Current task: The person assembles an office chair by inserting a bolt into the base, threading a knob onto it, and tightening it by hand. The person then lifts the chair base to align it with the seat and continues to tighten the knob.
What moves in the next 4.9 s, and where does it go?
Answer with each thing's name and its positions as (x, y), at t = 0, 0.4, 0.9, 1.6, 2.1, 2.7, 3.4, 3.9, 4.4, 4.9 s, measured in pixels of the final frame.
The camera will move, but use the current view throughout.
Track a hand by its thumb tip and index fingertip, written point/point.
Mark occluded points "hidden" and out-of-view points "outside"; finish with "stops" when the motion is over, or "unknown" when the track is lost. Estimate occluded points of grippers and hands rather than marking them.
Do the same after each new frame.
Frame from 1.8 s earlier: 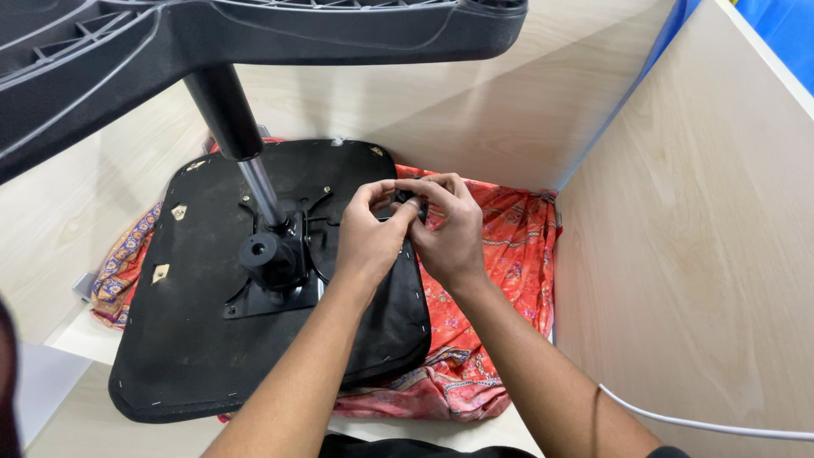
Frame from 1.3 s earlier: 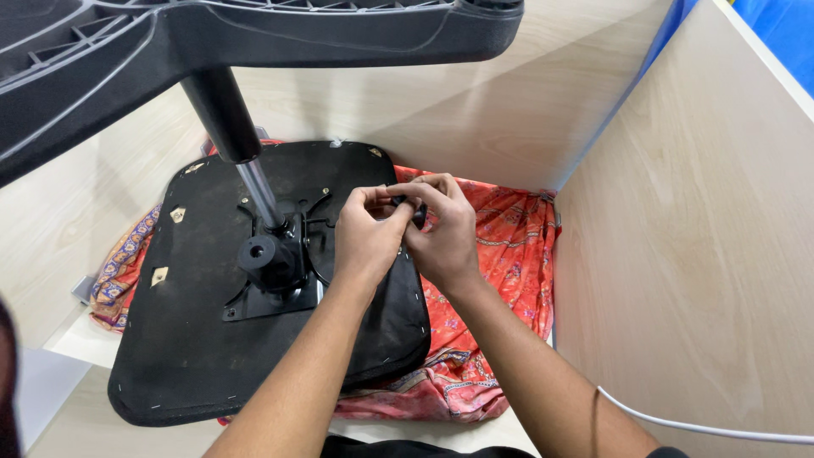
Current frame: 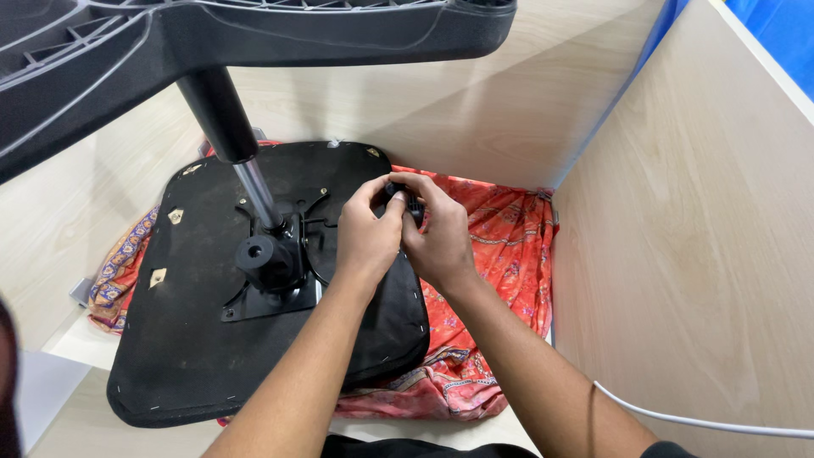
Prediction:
left hand: (403, 189)/(397, 175) (400, 192)/(402, 181) (401, 191)/(399, 175) (405, 197)/(391, 192) (411, 197)/(396, 188) (414, 197)/(396, 190) (411, 190)/(410, 176) stops

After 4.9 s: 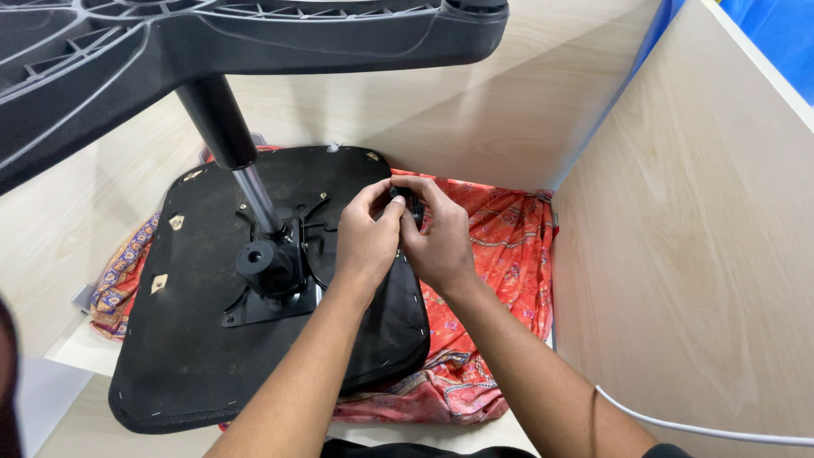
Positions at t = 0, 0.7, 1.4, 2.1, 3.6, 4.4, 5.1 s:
black plastic knob: (401, 198) (400, 199) (402, 206) (391, 203) (397, 203) (385, 204) (401, 205)
left hand: (404, 194)/(400, 180) (401, 201)/(394, 185) (405, 205)/(397, 196) (396, 195)/(398, 183) (404, 199)/(393, 188) (387, 192)/(383, 172) (409, 205)/(397, 192)
right hand: (402, 208)/(396, 179) (400, 210)/(397, 180) (404, 212)/(395, 187) (390, 210)/(386, 180) (403, 217)/(389, 186) (384, 218)/(384, 184) (391, 218)/(401, 192)

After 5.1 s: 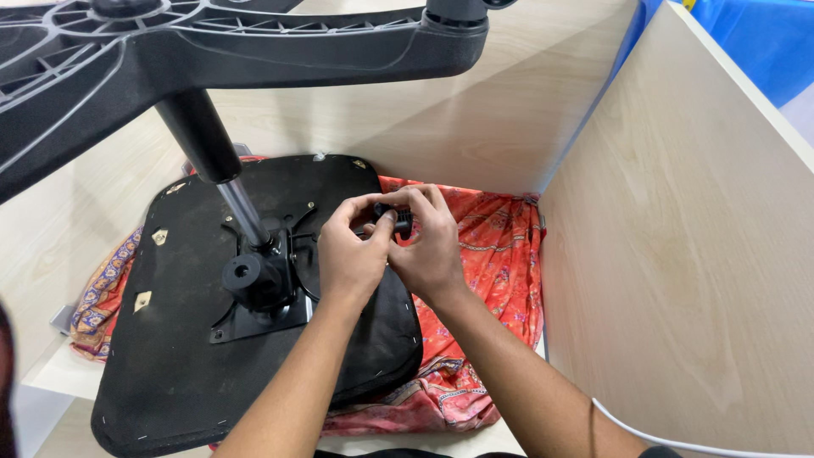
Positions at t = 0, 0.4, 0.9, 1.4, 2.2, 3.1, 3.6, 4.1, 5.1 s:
right hand: (374, 227)/(384, 201) (380, 221)/(377, 194) (382, 221)/(376, 187) (385, 223)/(375, 187) (383, 226)/(379, 185) (387, 222)/(379, 193) (386, 221)/(386, 195) (382, 225)/(377, 193) (386, 224)/(378, 192)

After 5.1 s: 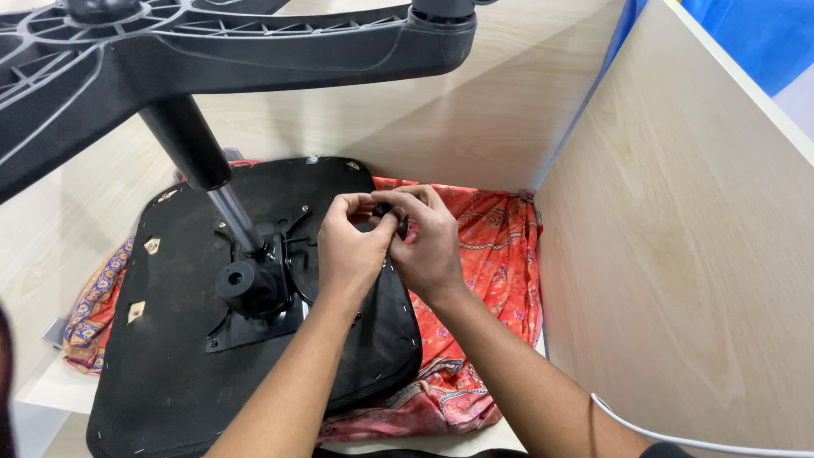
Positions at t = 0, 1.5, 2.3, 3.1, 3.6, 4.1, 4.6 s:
left hand: (396, 210)/(378, 200) (393, 203)/(385, 184) (393, 208)/(383, 195) (394, 217)/(376, 210) (395, 214)/(376, 206) (397, 206)/(377, 192) (400, 211)/(389, 196)

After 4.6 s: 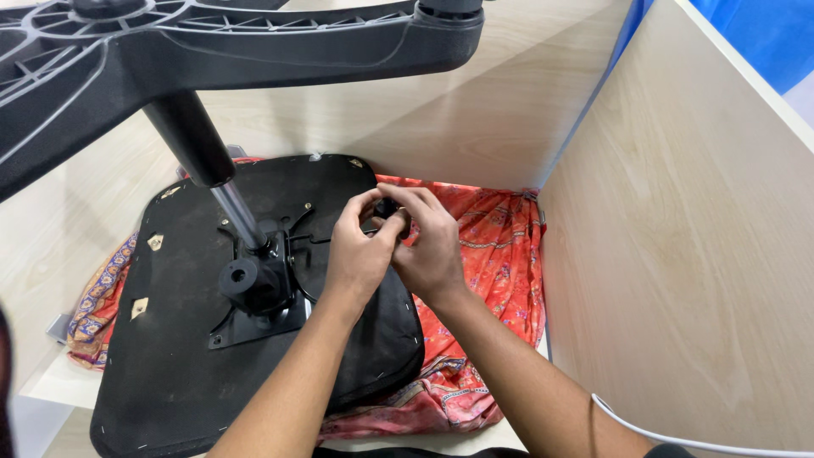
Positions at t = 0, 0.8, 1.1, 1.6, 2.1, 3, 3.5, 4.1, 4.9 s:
left hand: (402, 210)/(390, 195) (397, 204)/(380, 200) (391, 202)/(384, 195) (392, 213)/(378, 211) (404, 212)/(388, 209) (399, 205)/(393, 197) (396, 209)/(386, 201) (393, 208)/(391, 195) (393, 200)/(384, 189)
right hand: (381, 227)/(381, 186) (392, 221)/(380, 189) (390, 217)/(373, 183) (388, 225)/(375, 190) (402, 228)/(386, 198) (399, 220)/(384, 184) (398, 220)/(386, 188) (386, 221)/(379, 187) (390, 219)/(381, 184)

